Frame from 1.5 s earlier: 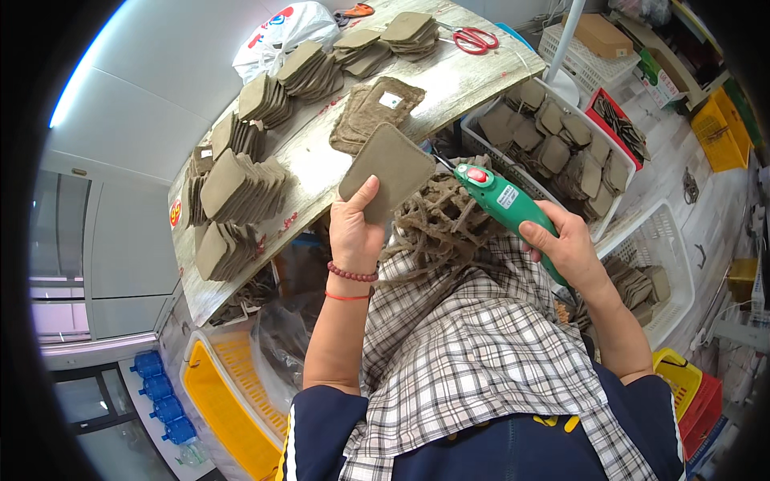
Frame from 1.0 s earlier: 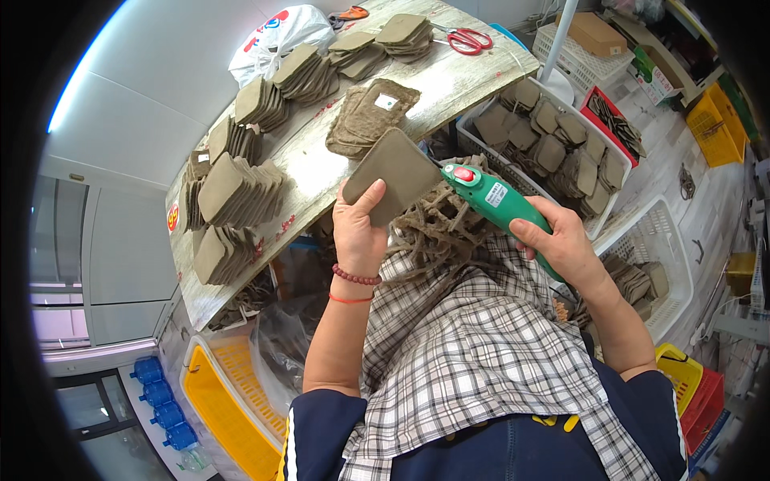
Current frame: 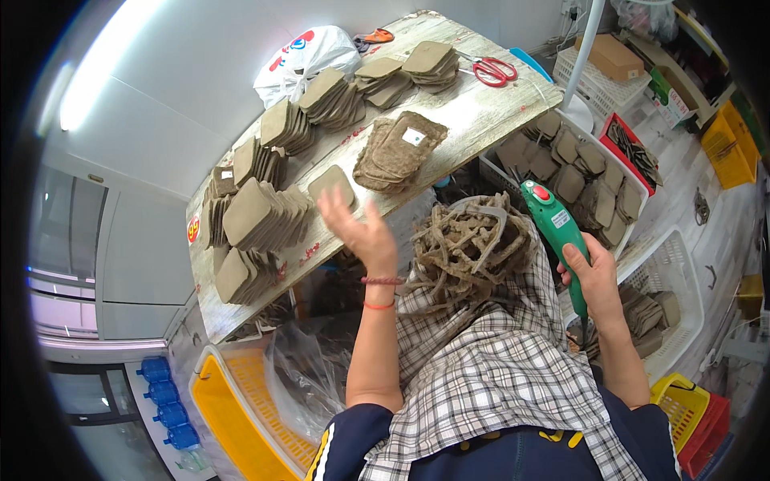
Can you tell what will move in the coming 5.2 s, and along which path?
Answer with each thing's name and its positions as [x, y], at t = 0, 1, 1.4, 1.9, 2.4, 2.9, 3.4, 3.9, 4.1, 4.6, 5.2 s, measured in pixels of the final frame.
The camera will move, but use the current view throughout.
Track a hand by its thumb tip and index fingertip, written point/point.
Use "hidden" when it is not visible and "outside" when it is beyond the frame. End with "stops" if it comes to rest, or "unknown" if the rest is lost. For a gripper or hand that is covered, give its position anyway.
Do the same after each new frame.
green electric scissors: [557, 226] [538, 224] [535, 231] [547, 230] [560, 221] [572, 250] [557, 250] [558, 256] [554, 260] [542, 267] [550, 237]
olive-brown fabric pad: [408, 144] [400, 127] [424, 150] [455, 162] [485, 201] [478, 220] [488, 245] [451, 237] [449, 243] [468, 269] [350, 198]
left hand: [373, 196]/[331, 187] [399, 153]/[387, 133] [431, 163]/[411, 148] [470, 180]/[449, 160] [491, 219]/[482, 194] [464, 235]/[469, 193] [477, 260]/[487, 224] [440, 224]/[438, 211] [438, 227]/[438, 216] [463, 254]/[464, 240] [340, 209]/[337, 197]
right hand: [566, 244]/[561, 242] [547, 246]/[542, 238] [544, 256]/[538, 246] [556, 254]/[549, 246] [573, 243]/[563, 240] [588, 275]/[580, 257] [569, 275]/[563, 261] [577, 277]/[567, 276] [574, 280]/[566, 280] [559, 289]/[553, 278] [563, 256]/[554, 254]

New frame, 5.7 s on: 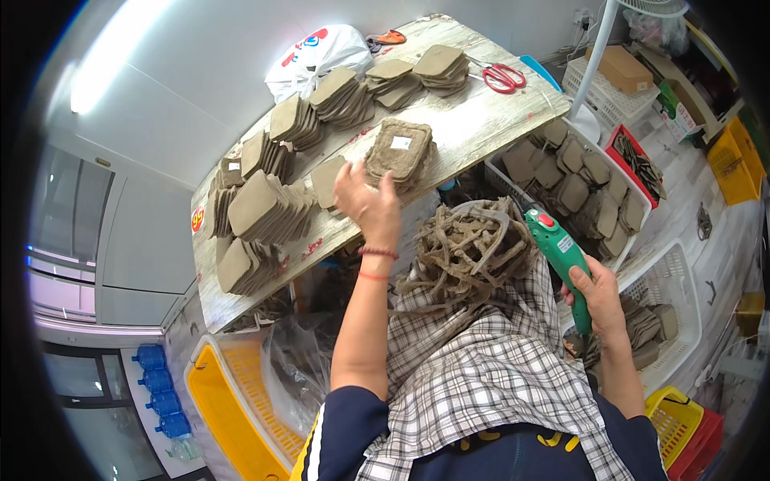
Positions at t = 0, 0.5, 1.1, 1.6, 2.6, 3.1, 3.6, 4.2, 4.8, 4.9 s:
green electric scissors: [561, 251] [540, 241] [541, 236] [557, 225] [564, 251] [562, 251] [546, 263] [523, 256] [514, 263] [511, 263]
olive-brown fabric pad: [398, 150] [379, 126] [453, 150] [491, 179] [495, 232] [475, 240] [461, 254] [472, 280] [447, 276] [450, 282]
left hand: [385, 176]/[352, 162] [376, 152]/[374, 137] [455, 163]/[437, 146] [492, 197]/[479, 178] [476, 242]/[483, 209] [457, 233]/[456, 215] [451, 234]/[447, 222] [463, 262]/[468, 200] [443, 265]/[448, 216] [446, 269]/[455, 214]
right hand: [572, 268]/[565, 269] [549, 261]/[544, 258] [549, 261]/[544, 252] [564, 249]/[558, 241] [574, 279]/[576, 257] [577, 272]/[569, 268] [564, 283]/[557, 276] [538, 273]/[532, 268] [530, 280]/[523, 274] [528, 280]/[521, 275]

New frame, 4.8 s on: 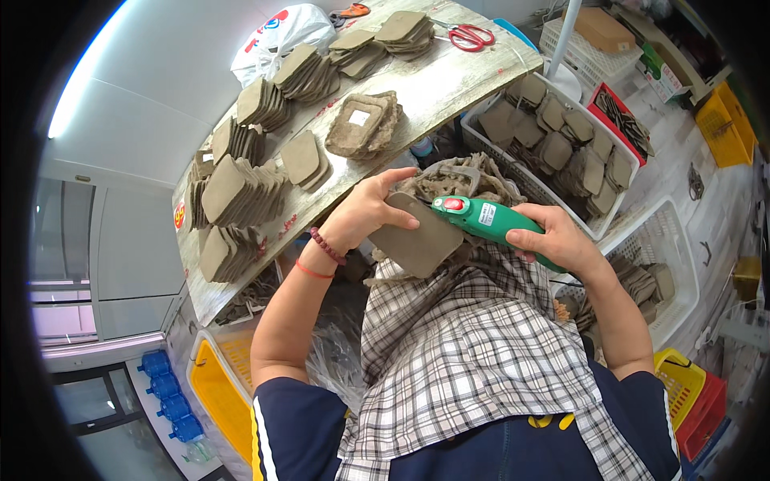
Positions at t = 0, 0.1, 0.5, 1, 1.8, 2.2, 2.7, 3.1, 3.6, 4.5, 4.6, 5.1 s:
green electric scissors: [490, 219] [487, 219] [500, 209] [538, 206] [507, 186] [514, 194] [528, 176] [554, 193] [543, 208] [534, 220] [533, 222] [513, 214]
olive-brown fabric pad: [416, 236] [420, 242] [400, 216] [303, 151] stops
olive-brown fabric pad: [356, 124] [356, 124] [356, 124] [356, 124] [376, 120] [413, 123] [448, 147] [451, 163] [462, 201] [428, 214] [431, 218] [455, 237]
left hand: [415, 227]/[418, 177] [419, 230]/[425, 173] [384, 203]/[377, 167] [313, 151]/[296, 134] [376, 126]/[358, 116] [416, 129]/[397, 116] [457, 160]/[443, 140] [447, 176]/[444, 147] [456, 207]/[465, 177] [426, 197]/[421, 179] [432, 202]/[428, 183] [453, 217]/[452, 157]
right hand: [508, 236]/[502, 231] [505, 235]/[500, 231] [519, 224]/[509, 221] [551, 223]/[543, 223] [519, 211]/[514, 202] [525, 220]/[521, 212] [538, 202]/[533, 192] [572, 218]/[563, 207] [555, 239]/[556, 216] [552, 240]/[548, 237] [551, 243]/[548, 237] [532, 234]/[527, 229]

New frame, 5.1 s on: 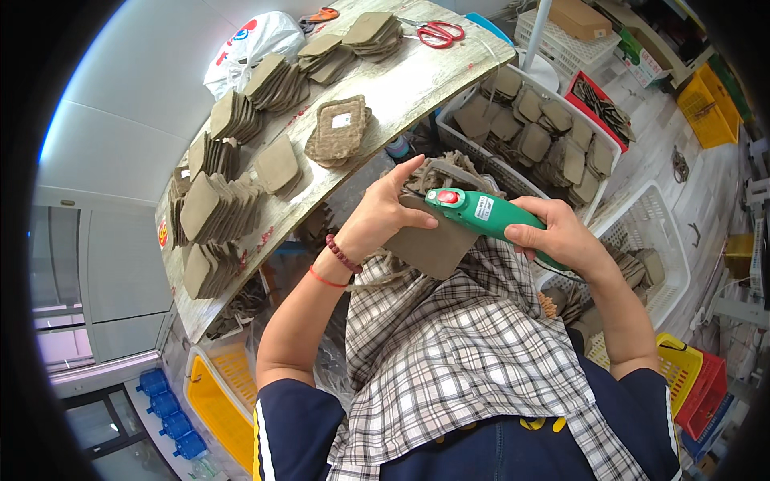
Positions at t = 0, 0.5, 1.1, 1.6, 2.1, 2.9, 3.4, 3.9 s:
green electric scissors: [487, 213] [487, 215] [505, 188] [521, 195] [489, 186] [488, 175] [505, 157] [536, 191]
olive-brown fabric pad: [431, 239] [409, 222] [314, 158] [273, 164] stops
olive-brown fabric pad: [339, 126] [339, 126] [339, 126] [339, 126] [301, 111] [381, 108] [427, 142] [426, 160]
left hand: [427, 219]/[423, 158] [402, 207]/[394, 155] [299, 164]/[283, 147] [340, 138]/[307, 128] [314, 131]/[310, 116] [387, 126]/[384, 113] [428, 158]/[422, 139] [413, 171]/[413, 145]
right hand: [508, 232]/[503, 227] [505, 236]/[499, 226] [520, 204]/[511, 206] [537, 211]/[529, 215] [504, 208]/[498, 203] [496, 202]/[494, 190] [517, 183]/[511, 178] [553, 215]/[547, 200]

